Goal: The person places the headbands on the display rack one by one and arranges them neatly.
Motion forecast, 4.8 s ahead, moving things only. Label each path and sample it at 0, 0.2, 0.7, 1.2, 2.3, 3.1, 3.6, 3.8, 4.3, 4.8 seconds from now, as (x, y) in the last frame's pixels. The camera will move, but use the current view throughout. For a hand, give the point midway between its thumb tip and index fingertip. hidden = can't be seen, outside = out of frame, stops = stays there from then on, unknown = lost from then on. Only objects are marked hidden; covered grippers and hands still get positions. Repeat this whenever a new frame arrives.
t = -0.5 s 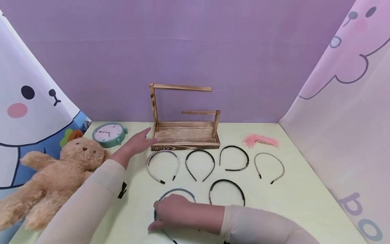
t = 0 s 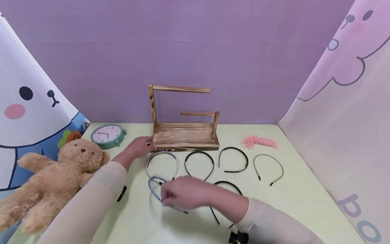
blue beaded headband: (163, 194) (167, 160) (189, 123) (213, 124) (214, 120) stops
black headband with silver beads: (226, 201) (226, 201) (226, 201) (226, 201) (217, 216) (181, 187) (180, 133) (179, 126) (198, 125) (202, 124)
right hand: (161, 208) (171, 172) (190, 135) (212, 134) (201, 203) (180, 196) (182, 138) (186, 130) (200, 127) (205, 126)

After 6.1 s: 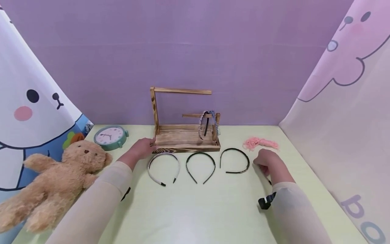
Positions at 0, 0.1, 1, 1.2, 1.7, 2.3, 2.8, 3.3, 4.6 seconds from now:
thin gold pearl headband: (269, 170) (267, 168) (246, 145) (240, 136) (205, 122) (180, 122) (191, 126) (197, 127) (192, 127)

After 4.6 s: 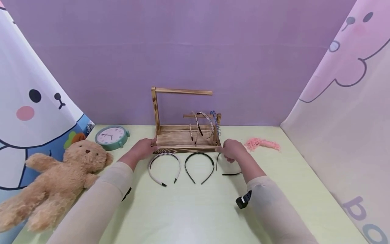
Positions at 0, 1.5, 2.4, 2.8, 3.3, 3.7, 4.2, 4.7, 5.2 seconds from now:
black headband with purple beads: (230, 163) (234, 108) (206, 92) (189, 93) (170, 98) (162, 102) stops
right hand: (218, 152) (232, 115) (205, 102) (188, 103) (170, 109) (163, 112) (164, 114) (175, 127) (186, 156)

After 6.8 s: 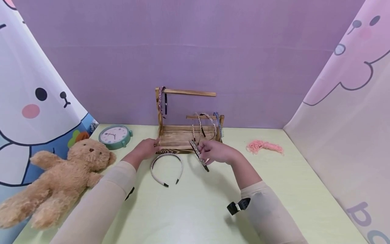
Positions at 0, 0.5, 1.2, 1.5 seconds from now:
black headband with champagne beads: (199, 155) (202, 122) (225, 94) (213, 94)
right hand: (198, 154) (207, 128) (225, 96) (215, 95)

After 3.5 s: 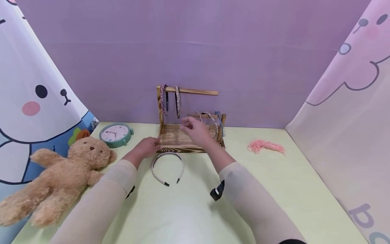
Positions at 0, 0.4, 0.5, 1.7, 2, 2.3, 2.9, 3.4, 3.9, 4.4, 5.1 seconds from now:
pale pink headband: (167, 167) (167, 167) (167, 167) (183, 173) (190, 168) (191, 166) (194, 144) (223, 101) (226, 91) (208, 89) (191, 96)
right hand: (178, 125) (165, 156) (164, 159) (175, 180) (181, 178) (187, 173) (199, 147) (225, 110) (225, 99) (208, 98) (192, 104)

